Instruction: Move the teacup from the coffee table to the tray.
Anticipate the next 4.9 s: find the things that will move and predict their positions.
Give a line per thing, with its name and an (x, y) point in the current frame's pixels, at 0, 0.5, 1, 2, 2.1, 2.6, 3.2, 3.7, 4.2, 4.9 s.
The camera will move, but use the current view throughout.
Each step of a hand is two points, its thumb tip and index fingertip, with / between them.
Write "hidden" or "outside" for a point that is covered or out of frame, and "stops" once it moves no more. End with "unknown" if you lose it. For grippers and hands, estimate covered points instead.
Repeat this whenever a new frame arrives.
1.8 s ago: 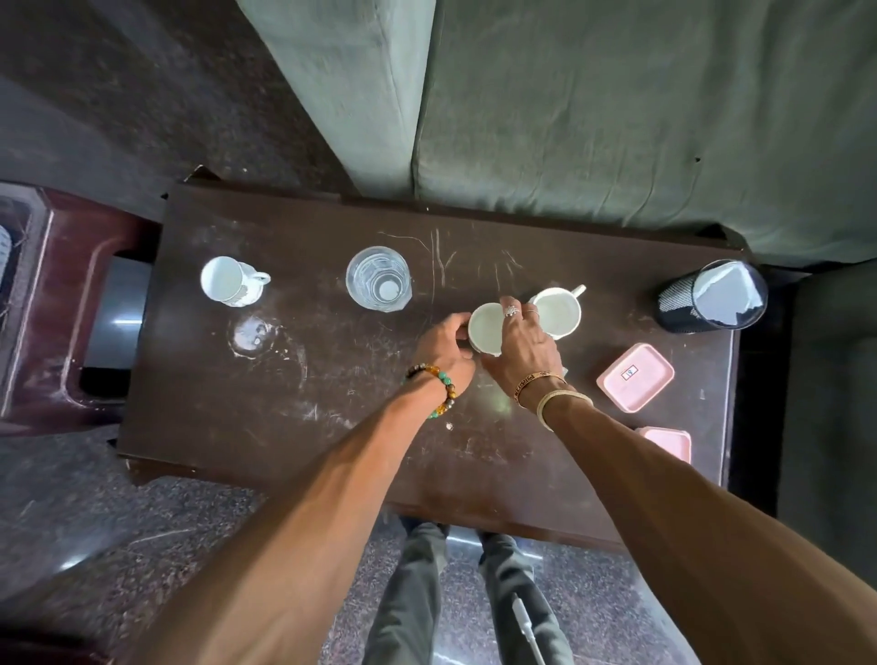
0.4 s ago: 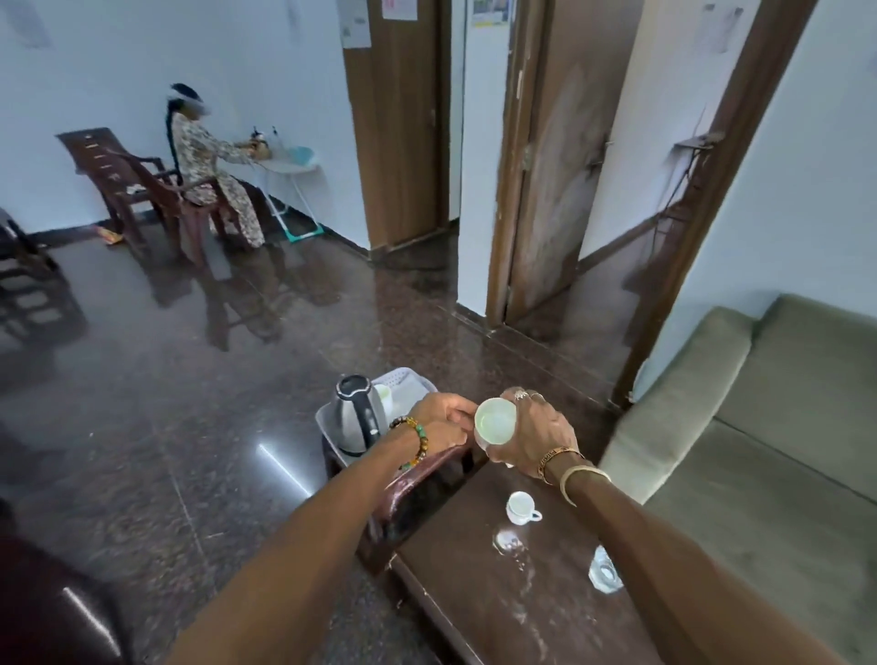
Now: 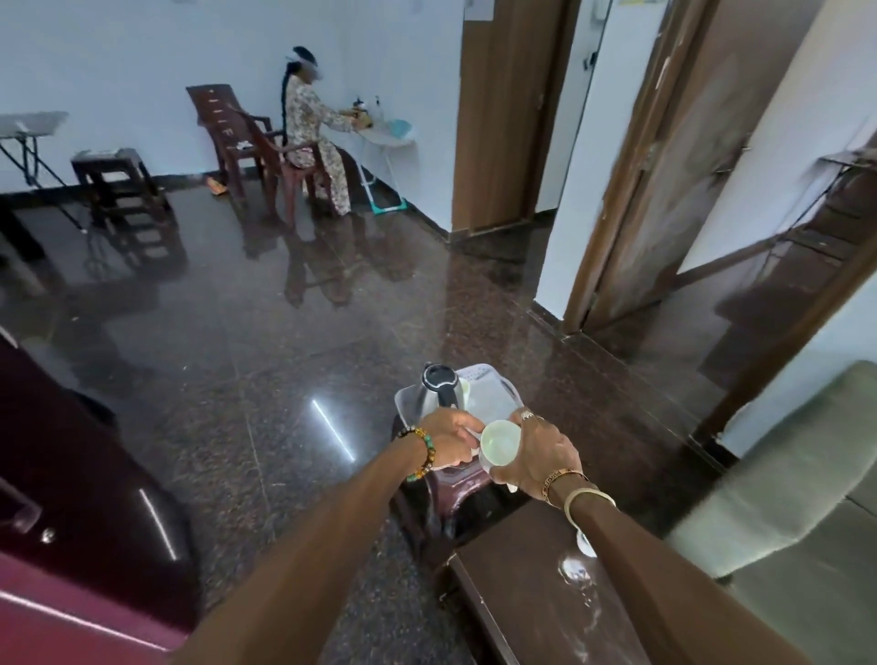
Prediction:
white teacup: (500, 443) (481, 373) (487, 338) (497, 334) (495, 333) (482, 351) (476, 367) (475, 373) (482, 352) hidden
left hand: (466, 456)/(483, 437) (453, 388)/(464, 368) (462, 351)/(478, 337) (476, 341)/(488, 333) (474, 339)/(485, 330) (463, 353)/(475, 348) (461, 364)/(472, 364) (462, 368)/(471, 370) (480, 346)/(489, 346) (628, 309)/(641, 299)
right hand: (484, 470)/(509, 426) (471, 394)/(487, 362) (476, 354)/(494, 330) (488, 350)/(506, 328) (487, 348)/(504, 326) (476, 365)/(492, 352) (475, 381)/(485, 370) (480, 389)/(485, 374) (499, 377)/(512, 354) (625, 344)/(671, 320)

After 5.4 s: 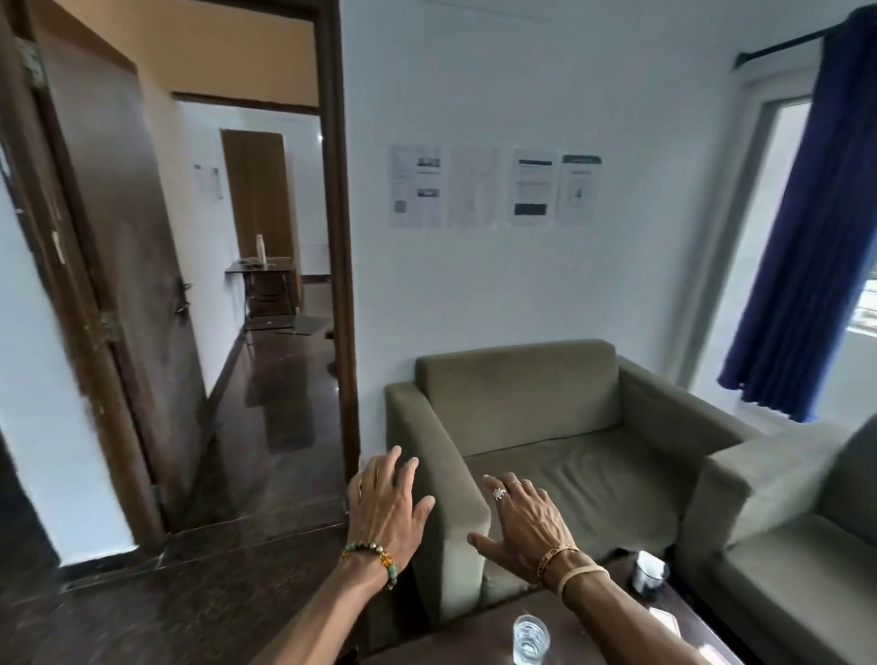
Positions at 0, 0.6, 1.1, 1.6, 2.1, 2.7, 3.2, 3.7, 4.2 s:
left hand: (428, 495)/(412, 460) (603, 507)/(584, 460) (792, 574)/(759, 518) outside/(865, 571) outside outside outside/(873, 570) (745, 545)/(730, 526) (630, 541)/(611, 527)
right hand: (468, 533)/(483, 473) (658, 567)/(674, 499) (870, 637)/outside outside outside outside outside (792, 551)/(785, 518) (688, 543)/(671, 514)

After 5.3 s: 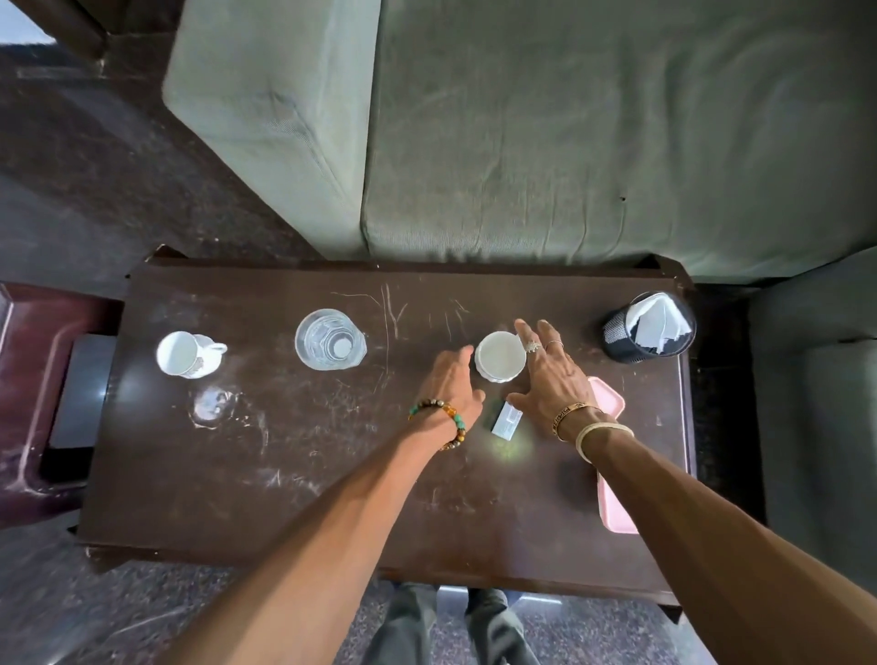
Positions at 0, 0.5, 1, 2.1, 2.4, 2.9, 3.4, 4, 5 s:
white teacup: (500, 357) (495, 356) (332, 346) outside outside outside outside outside outside
left hand: (480, 389)/(469, 345) (466, 388)/(477, 346) (286, 439)/(292, 348) outside outside outside outside outside outside
right hand: (512, 400)/(520, 321) (486, 388)/(504, 332) (312, 422)/(340, 284) outside outside outside outside outside outside

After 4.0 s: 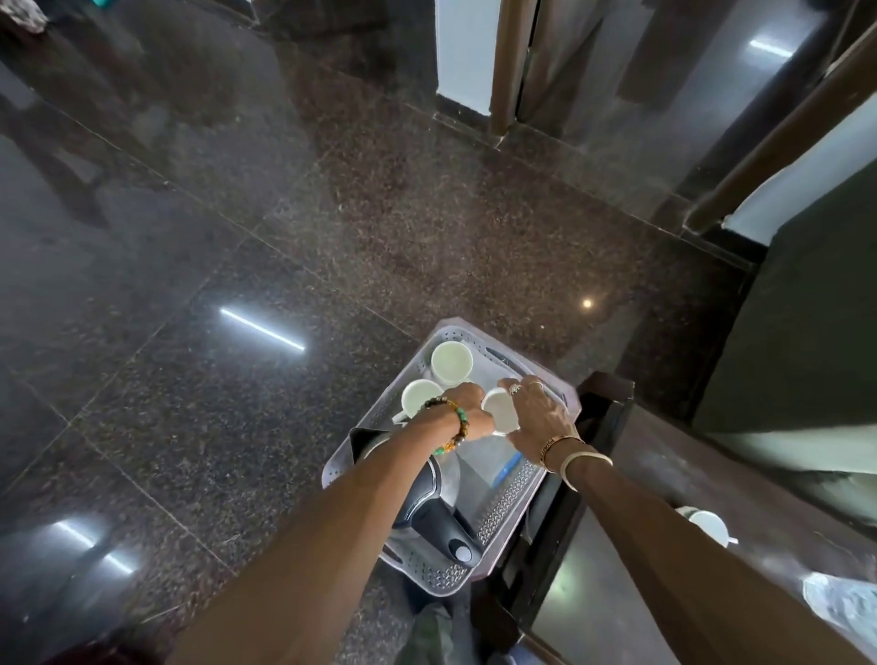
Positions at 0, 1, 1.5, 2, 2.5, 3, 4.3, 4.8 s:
left hand: (482, 428)/(480, 407) (472, 408)/(466, 402) (606, 446)/(602, 410) outside outside outside outside (751, 602)/(724, 558)
right hand: (507, 426)/(500, 381) (526, 419)/(500, 369) (658, 500)/(663, 412) outside unknown

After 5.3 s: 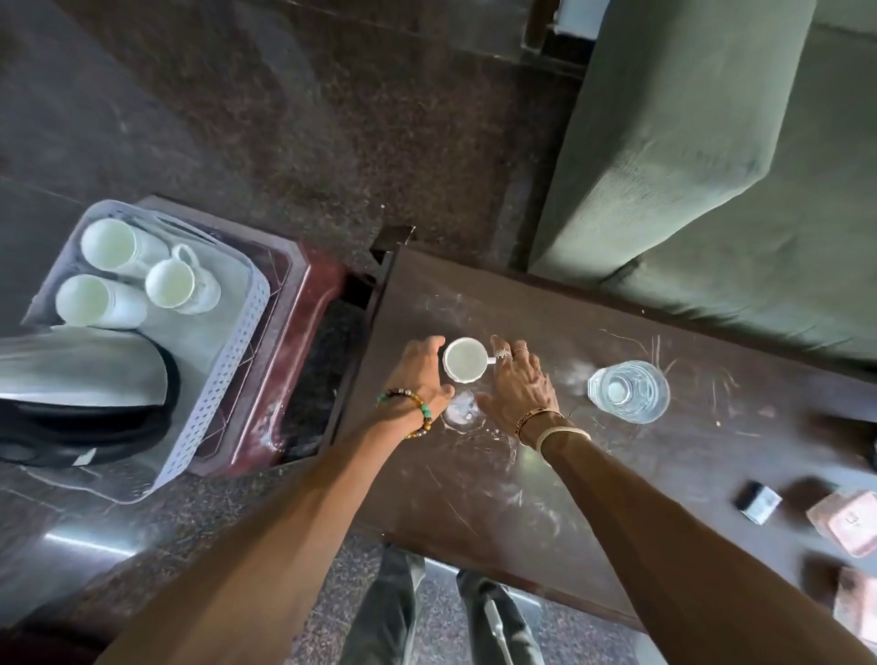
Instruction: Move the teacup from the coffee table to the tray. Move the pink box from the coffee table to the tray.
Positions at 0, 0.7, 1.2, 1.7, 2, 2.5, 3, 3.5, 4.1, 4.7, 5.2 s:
white teacup: (466, 361) (434, 379) (214, 335) (69, 339) (64, 346) (91, 319) (156, 334) (168, 328) (156, 330) stops
left hand: (449, 387)/(438, 338) (435, 404)/(424, 357) (224, 382)/(201, 299) (84, 397)/(50, 312) (58, 417)/(45, 323) (40, 353)/(66, 271) (126, 324)/(153, 308) (131, 312)/(153, 310) (25, 305)/(65, 287) (69, 342)/(116, 271) outside
right hand: (480, 394)/(498, 335) (431, 403)/(455, 357) (215, 384)/(237, 310) (77, 385)/(95, 302) (74, 389)/(96, 313) (75, 356)/(116, 304) (128, 354)/(161, 309) (157, 348)/(181, 303) (89, 325)/(123, 256) (164, 403)/(179, 250) unknown

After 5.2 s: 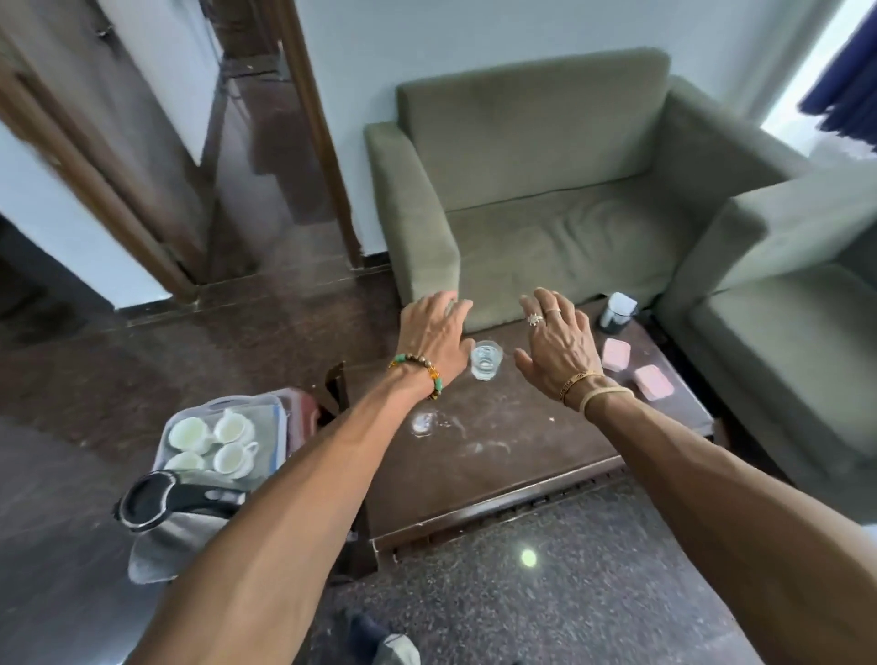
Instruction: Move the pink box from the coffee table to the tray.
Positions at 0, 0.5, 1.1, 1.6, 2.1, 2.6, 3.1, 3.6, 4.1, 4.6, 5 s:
pink box: (652, 381) (652, 381) (652, 381) (652, 381) (652, 381) (652, 381) (652, 381) (652, 381) (652, 381) (654, 383) (669, 368)
left hand: (471, 341)/(465, 303) (625, 347)/(629, 304) (755, 323)/(770, 279) outside outside outside (766, 243)/(739, 213) (671, 321)/(642, 302) (658, 379)/(630, 366) (651, 390)/(641, 388) (664, 379)/(665, 377)
right hand: (517, 355)/(527, 301) (690, 371)/(721, 319) (824, 363)/outside outside outside outside (804, 294)/(802, 252) (706, 319)/(698, 286) (671, 374)/(667, 349) (666, 378)/(656, 366) (681, 361)/(676, 362)

